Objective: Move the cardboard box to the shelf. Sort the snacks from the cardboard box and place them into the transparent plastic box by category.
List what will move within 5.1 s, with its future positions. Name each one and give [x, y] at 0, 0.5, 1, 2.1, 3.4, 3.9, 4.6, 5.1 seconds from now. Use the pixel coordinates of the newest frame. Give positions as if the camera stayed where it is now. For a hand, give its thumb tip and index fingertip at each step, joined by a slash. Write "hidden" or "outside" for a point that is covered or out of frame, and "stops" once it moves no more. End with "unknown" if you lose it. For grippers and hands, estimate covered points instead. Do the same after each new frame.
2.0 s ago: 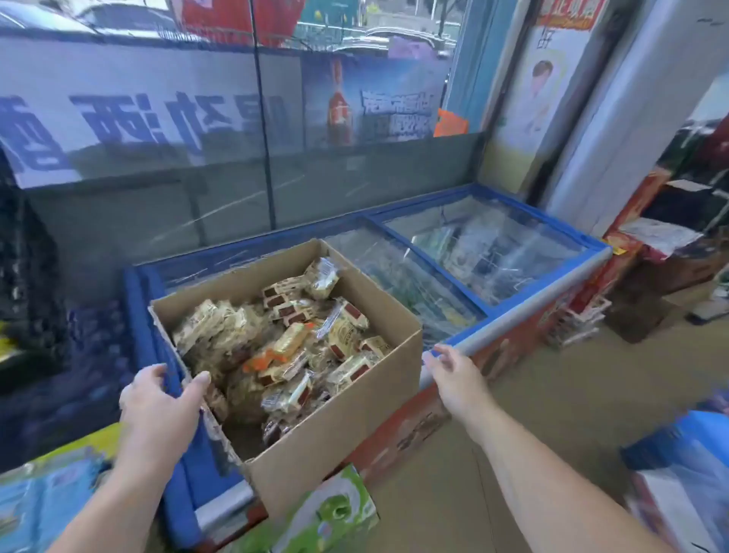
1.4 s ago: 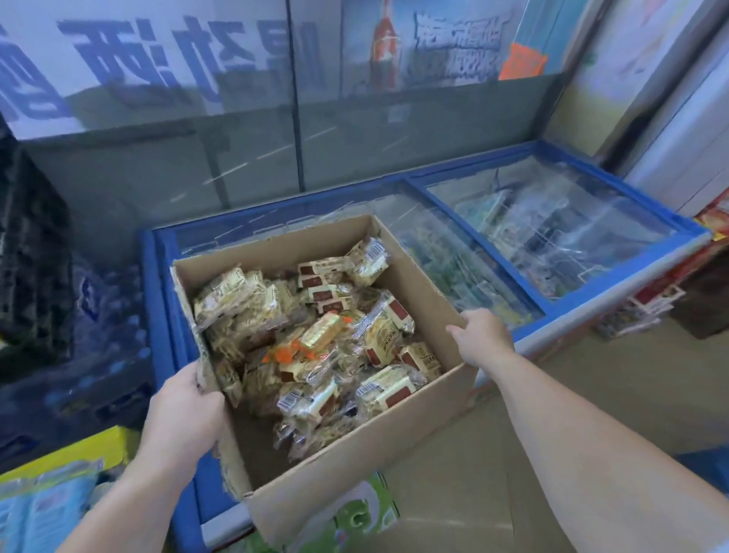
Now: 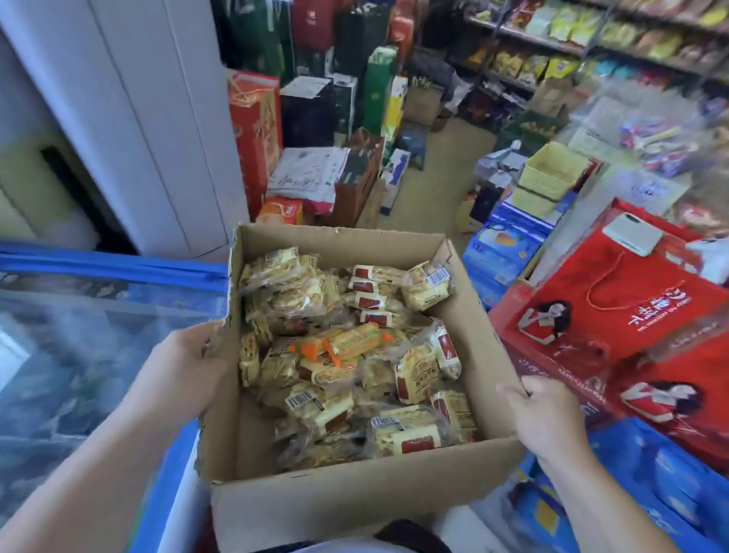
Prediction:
open cardboard box of snacks: [359, 382] [410, 222] [431, 156] [504, 104] [554, 132] [562, 140] [564, 142] [572, 129]
orange-ended snack packets: [353, 343] [416, 190] [437, 133] [515, 86] [567, 118] [575, 123] [571, 144] [576, 121]
left hand: [213, 371]/[248, 344] [338, 187]/[362, 175] [382, 124]/[392, 125] [482, 71]/[495, 71] [548, 109]/[556, 106] [548, 117]/[559, 111] [565, 141]/[577, 145] [568, 121]/[576, 123]
right hand: [502, 387]/[540, 407] [496, 244]/[510, 247] [495, 177]/[504, 177] [540, 127]/[543, 125] [548, 132]/[557, 134] [555, 138]/[567, 141] [555, 140]/[565, 133] [582, 117]/[591, 121]

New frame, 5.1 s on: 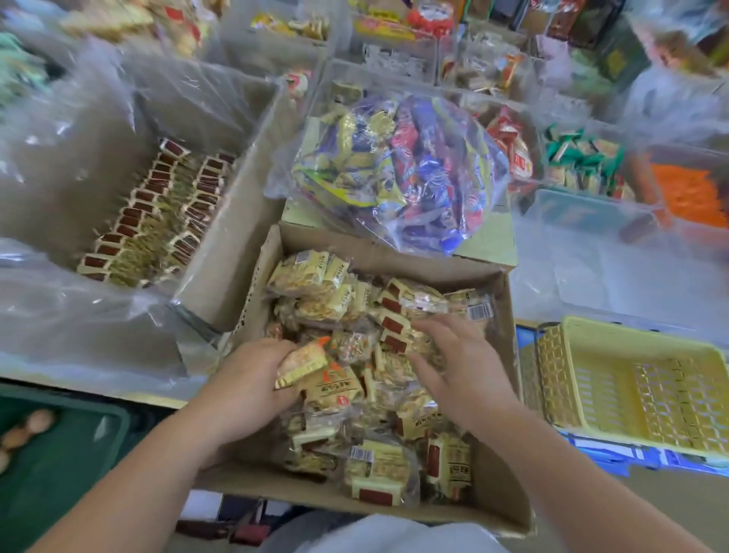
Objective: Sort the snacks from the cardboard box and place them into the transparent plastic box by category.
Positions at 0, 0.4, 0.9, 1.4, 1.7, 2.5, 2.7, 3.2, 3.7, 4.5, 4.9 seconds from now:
orange-ended snack packets: [301, 363] [242, 367] [244, 364] [232, 349] [285, 337] [259, 350] [253, 349] [261, 354] [252, 355] [243, 346] [291, 312]
orange-ended snack packets: hidden hidden hidden [314, 295] [314, 295] [314, 295] [314, 295] hidden hidden [406, 317] [624, 370]
left hand: [301, 390]/[302, 360] [244, 375]/[224, 340] [244, 373]/[229, 342] [240, 355]/[224, 342] [288, 353]/[280, 319] [257, 354]/[238, 324] [255, 358]/[235, 327] [256, 358]/[237, 324] [252, 356]/[232, 325] [253, 353]/[232, 329] [351, 362]/[302, 318]
right hand: [410, 353]/[412, 321] [311, 306]/[323, 313] [296, 258]/[326, 257] [278, 436]/[270, 371] [292, 391]/[292, 394] [370, 397]/[361, 375] [344, 374]/[379, 376] [328, 299]/[326, 287] [331, 308]/[319, 283] [378, 321]/[392, 282] [615, 371]/[611, 328]

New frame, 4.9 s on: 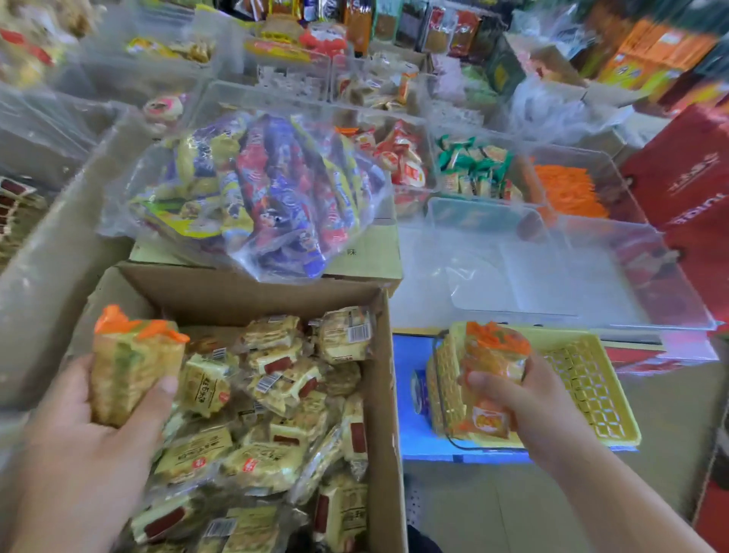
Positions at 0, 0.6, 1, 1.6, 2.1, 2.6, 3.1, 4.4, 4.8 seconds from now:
orange-ended snack packets: [132, 367] [440, 406] [476, 387] [494, 384] [484, 394] stops
orange-ended snack packets: [494, 376] [507, 394] [515, 399] stops
left hand: [161, 429]/[131, 376] [499, 426]/[502, 393] [526, 403]/[529, 385] [560, 389]/[526, 359] [332, 505]/[280, 411] [224, 495]/[265, 427] outside/[188, 494] [292, 390]/[286, 320] [275, 375]/[285, 319]
right hand: [467, 386]/[474, 336] [521, 412]/[519, 389] [545, 384]/[535, 355] [562, 404]/[541, 385] [434, 440]/[414, 401] [309, 511]/[281, 416] [294, 491]/[248, 396] [326, 492]/[311, 413] [280, 440]/[297, 396]

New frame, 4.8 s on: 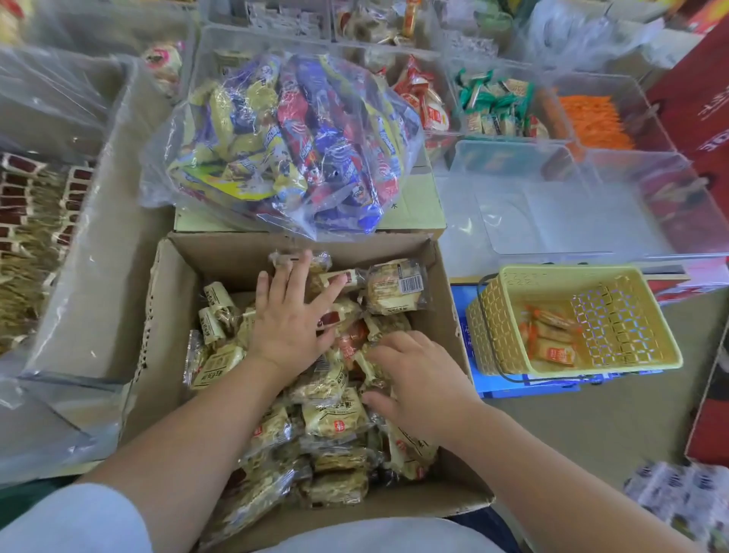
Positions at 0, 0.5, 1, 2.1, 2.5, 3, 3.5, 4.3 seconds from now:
orange-ended snack packets: hidden hidden hidden [309, 299] [314, 316] [315, 322] [316, 338] [317, 349]
left hand: [331, 333]/[336, 278] [340, 343]/[339, 270] [320, 335]/[335, 263] [222, 451]/[172, 402] [224, 440]/[228, 399] [226, 436]/[228, 400] [224, 438]/[227, 399] [284, 369]/[276, 335]
right hand: [359, 391]/[364, 350] [376, 392]/[388, 364] [378, 392]/[390, 369] [325, 331]/[328, 295] [333, 353]/[317, 284] [327, 354]/[328, 318] [332, 370]/[335, 340] [318, 390]/[314, 356]

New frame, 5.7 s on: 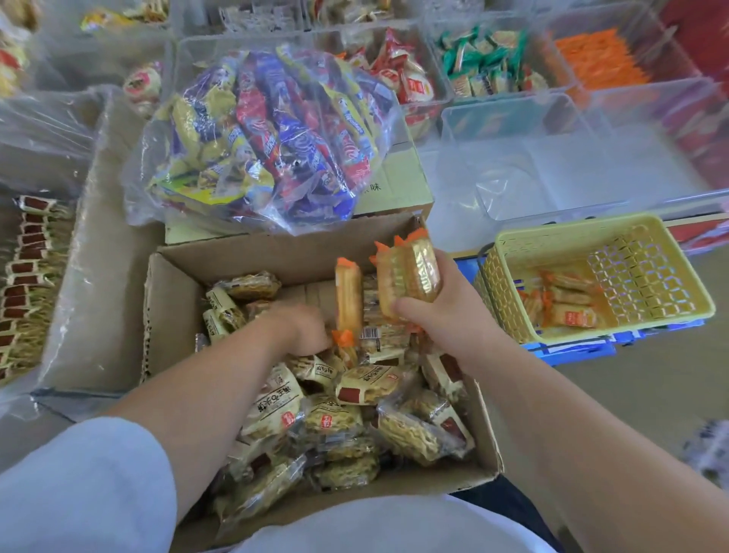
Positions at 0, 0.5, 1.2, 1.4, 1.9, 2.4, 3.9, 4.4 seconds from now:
orange-ended snack packets: [406, 275] [443, 269] [355, 299] [346, 312] [365, 291] [394, 287] [587, 313] [582, 308]
orange-ended snack packets: [347, 302] [352, 316] [347, 340] [329, 349] [308, 340] [297, 324] [554, 277] [543, 293]
left hand: [337, 339]/[321, 331] [368, 351]/[340, 352] [353, 359]/[351, 343] [335, 370]/[330, 355] [307, 359]/[303, 331] [293, 338]/[295, 317] [551, 282]/[541, 256] [581, 274]/[556, 253]
right hand: [394, 303]/[406, 257] [425, 286]/[430, 267] [354, 325]/[360, 306] [340, 338]/[341, 326] [348, 309]/[351, 300] [371, 309]/[376, 295] [629, 308]/[610, 290] [589, 304]/[574, 285]

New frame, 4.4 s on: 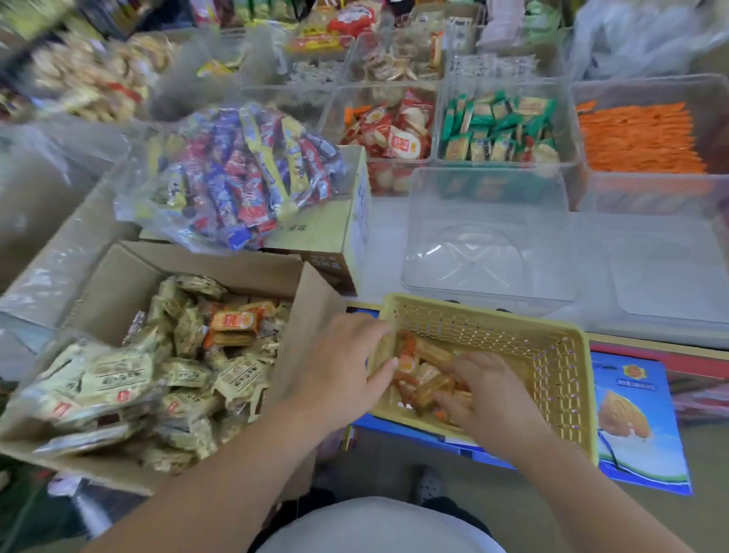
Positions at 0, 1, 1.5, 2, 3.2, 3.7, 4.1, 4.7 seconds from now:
single orange snack packet: [233, 320] [233, 320] [233, 320] [233, 320] [233, 362] [241, 356] [265, 357] [261, 358]
left hand: [394, 357]/[390, 330] [175, 432]/[199, 394] [131, 442]/[174, 391] [156, 428]/[223, 360] [144, 402]/[164, 377] [153, 401]/[186, 370] stops
right hand: [435, 396]/[438, 372] [238, 338]/[244, 352] [272, 381]/[272, 382] [274, 383]/[279, 380] [202, 377]/[218, 372] [220, 369]/[227, 350] [231, 391]/[259, 342] [239, 386]/[256, 337]

